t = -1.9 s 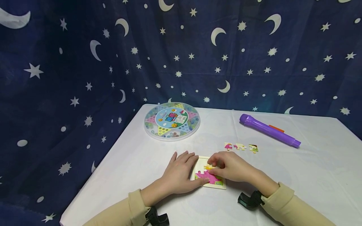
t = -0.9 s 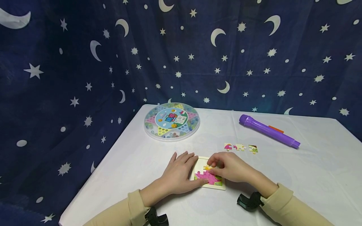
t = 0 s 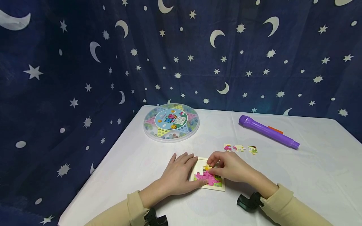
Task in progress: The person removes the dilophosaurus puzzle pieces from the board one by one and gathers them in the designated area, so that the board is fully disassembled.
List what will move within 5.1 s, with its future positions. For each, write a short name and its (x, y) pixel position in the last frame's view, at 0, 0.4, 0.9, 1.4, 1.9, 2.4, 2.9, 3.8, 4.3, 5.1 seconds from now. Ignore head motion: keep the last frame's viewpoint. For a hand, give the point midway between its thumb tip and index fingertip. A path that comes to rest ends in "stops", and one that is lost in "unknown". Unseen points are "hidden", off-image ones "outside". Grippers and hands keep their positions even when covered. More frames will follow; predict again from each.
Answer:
pink and yellow puzzle piece: (207, 171) (208, 171) (207, 169) (219, 166) (237, 167) (244, 162) (243, 159) stops
right hand: (210, 170) (210, 169) (211, 169) (222, 164) (239, 164) (247, 161) (246, 158) (242, 156) (231, 159) (220, 167)

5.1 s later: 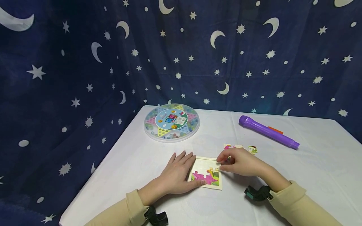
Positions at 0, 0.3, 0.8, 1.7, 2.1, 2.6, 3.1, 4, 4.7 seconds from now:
square wooden puzzle board: (206, 173) (205, 169) (204, 165) (204, 165) (204, 165) (204, 165) (202, 164) hidden (196, 162)
yellow and green puzzle piece: (214, 172) (214, 172) (211, 164) (210, 164) (210, 164) (210, 165) (216, 155) (248, 158) (257, 161)
right hand: (220, 167) (216, 167) (211, 168) (211, 166) (212, 166) (213, 167) (219, 159) (255, 160) (262, 161)

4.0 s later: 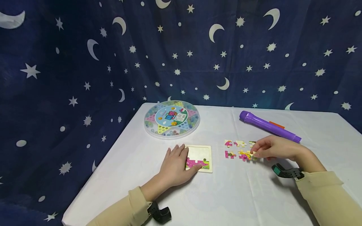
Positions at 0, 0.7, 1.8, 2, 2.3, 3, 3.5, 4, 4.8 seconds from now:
square wooden puzzle board: hidden (196, 159) (201, 158) (202, 159) (207, 164) (209, 166) stops
yellow and green puzzle piece: (249, 154) (258, 157) hidden hidden (257, 158) stops
pink corner puzzle piece with green edge: (190, 163) (190, 163) (190, 163) (190, 163) (190, 163) (201, 176) (198, 176) (201, 177) (204, 178)
right hand: (255, 156) (263, 157) (242, 150) (227, 153) (211, 163) (202, 174) (205, 171) stops

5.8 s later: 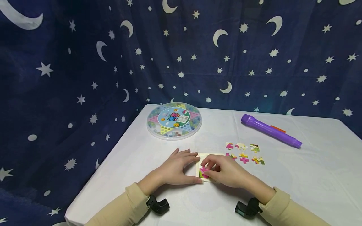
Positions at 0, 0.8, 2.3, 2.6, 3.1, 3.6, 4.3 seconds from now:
square wooden puzzle board: (210, 168) (203, 163) stops
pink corner puzzle piece with green edge: (204, 173) (218, 167) hidden hidden hidden hidden hidden
left hand: (202, 170) (194, 165) (196, 163) stops
right hand: (205, 171) (221, 165) (219, 164) (211, 166) (207, 169) stops

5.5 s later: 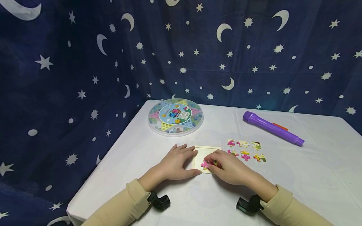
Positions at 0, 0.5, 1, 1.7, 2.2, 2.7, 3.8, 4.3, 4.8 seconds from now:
mostly pink puzzle piece: (207, 165) (207, 165) (208, 165) (227, 165) (242, 168) (250, 169) stops
right hand: (208, 166) (208, 167) (211, 168) (231, 168) (249, 168) (257, 168) (238, 153) (217, 161) (216, 166)

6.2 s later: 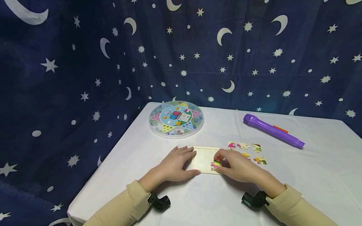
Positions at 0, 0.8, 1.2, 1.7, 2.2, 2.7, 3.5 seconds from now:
green and pink corner puzzle piece: (215, 166) (216, 166) (221, 166) (243, 168) (259, 172) (267, 176) (266, 175)
right hand: (217, 167) (216, 166) (221, 165) (243, 166) (260, 169) (268, 174) (269, 172)

